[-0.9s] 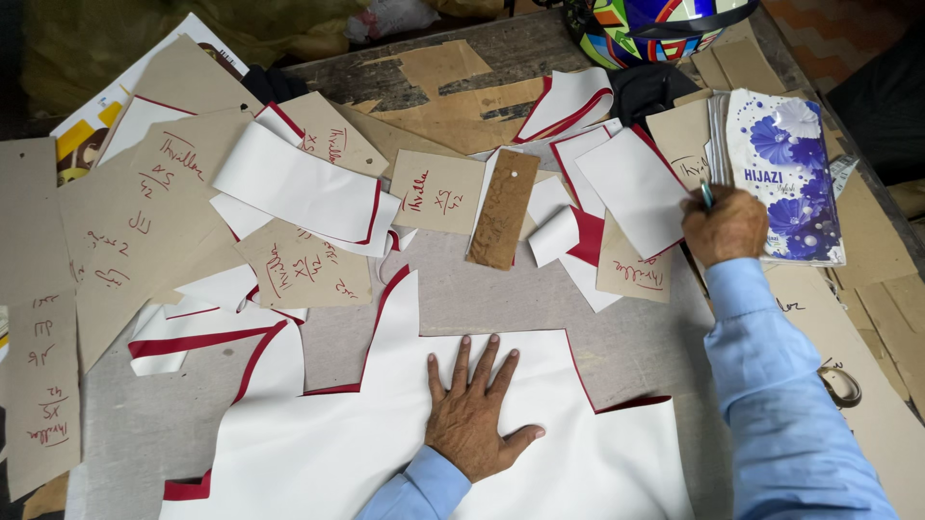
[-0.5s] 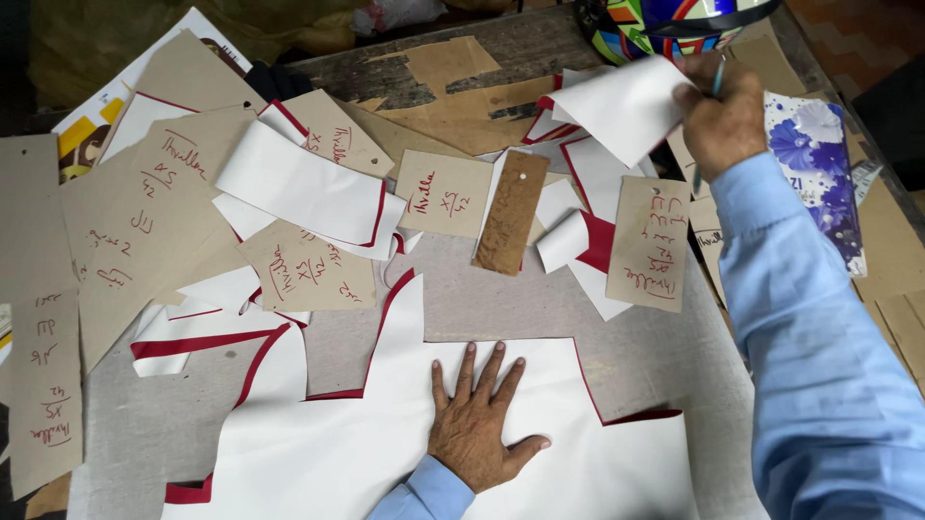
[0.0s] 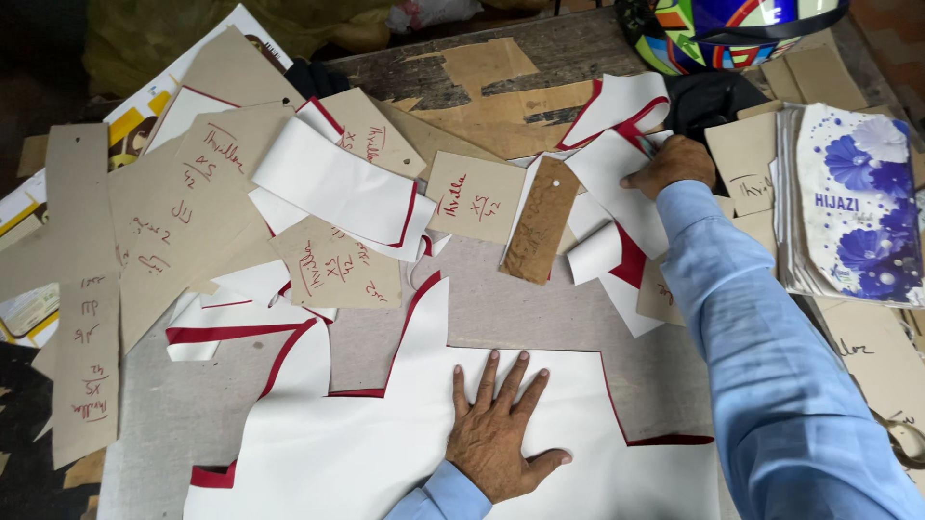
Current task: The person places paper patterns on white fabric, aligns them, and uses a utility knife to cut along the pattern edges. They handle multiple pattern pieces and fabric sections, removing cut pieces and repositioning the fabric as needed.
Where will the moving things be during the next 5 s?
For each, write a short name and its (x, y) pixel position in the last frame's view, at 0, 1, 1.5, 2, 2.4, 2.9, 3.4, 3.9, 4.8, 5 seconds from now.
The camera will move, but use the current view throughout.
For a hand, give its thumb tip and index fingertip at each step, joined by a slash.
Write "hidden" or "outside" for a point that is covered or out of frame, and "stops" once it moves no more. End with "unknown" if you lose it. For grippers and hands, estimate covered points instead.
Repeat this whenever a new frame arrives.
white fabric cut pieces with red backing: (622, 182) (373, 259) (266, 236) stops
small cardboard pattern with yellow printed back: (656, 293) (656, 293) (712, 264) (919, 298) (869, 377) (895, 362) (738, 346) stops
teal utility knife: (717, 192) (652, 308) (750, 282) outside (891, 455) (907, 416) (675, 408) stops
long rectangular cardboard pattern with red writing: (476, 198) (476, 198) (476, 198) (476, 198) (476, 198) (476, 198) (476, 198) (464, 225) (531, 109) (548, 195)
left hand: (570, 458)/(539, 372) (373, 268)/(354, 243) (525, 475)/(498, 399) (553, 501)/(524, 419) (552, 494)/(521, 413) (559, 500)/(528, 418) (496, 464)/(465, 384) (459, 433)/(427, 364) (439, 418)/(406, 372) (406, 421)/(375, 371)
right hand: (621, 184)/(664, 166) (610, 304)/(652, 281) (696, 308)/(747, 295) (894, 412)/(899, 414) (902, 455)/(899, 448) (897, 421)/(911, 408) (589, 451)/(591, 417) (498, 253)/(509, 189) (561, 109)/(570, 97) (586, 253)/(608, 233)

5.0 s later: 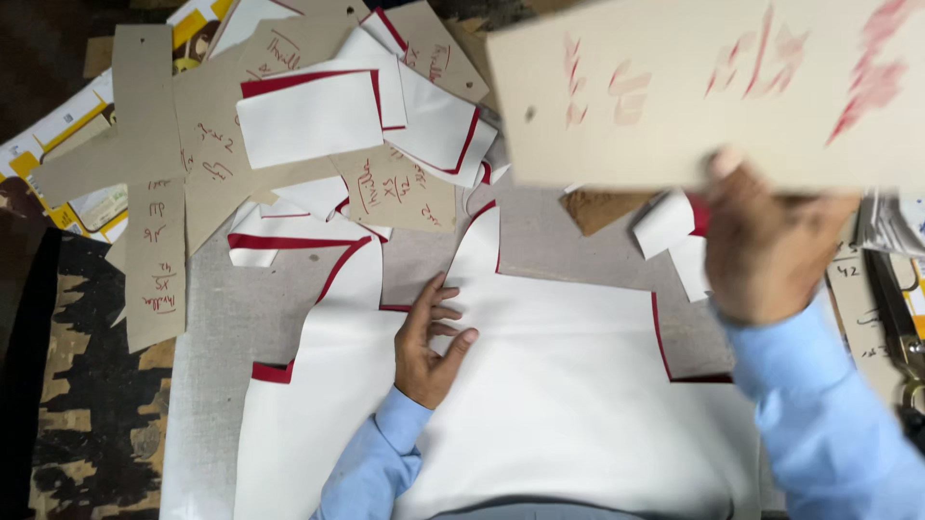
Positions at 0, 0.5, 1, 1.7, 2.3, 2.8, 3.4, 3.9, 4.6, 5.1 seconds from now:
teal utility knife: (764, 354) (764, 354) (764, 354) (764, 354) (764, 354) (764, 354) (764, 354) (764, 354) (431, 325) (407, 312)
long rectangular cardboard pattern with red writing: (708, 94) (554, 345) (555, 348) (558, 349) (557, 352) (559, 348) (558, 348) (541, 351) (496, 347) (492, 350)
left hand: (473, 330)/(444, 278) (476, 368)/(452, 308) (486, 402)/(466, 323) (484, 396)/(465, 331) (482, 394)/(464, 332) (484, 394)/(467, 330) (485, 393)/(466, 330) (530, 387)/(507, 337) (520, 382)/(478, 338) (517, 384)/(477, 339)
right hand: (714, 174)/(747, 152) (620, 392)/(637, 354) (625, 392)/(637, 361) (639, 383)/(641, 362) (639, 381)/(639, 362) (617, 402)/(642, 363) (615, 401)/(641, 364) (659, 363)/(674, 337) (481, 338)/(435, 343) (442, 354)/(414, 357)

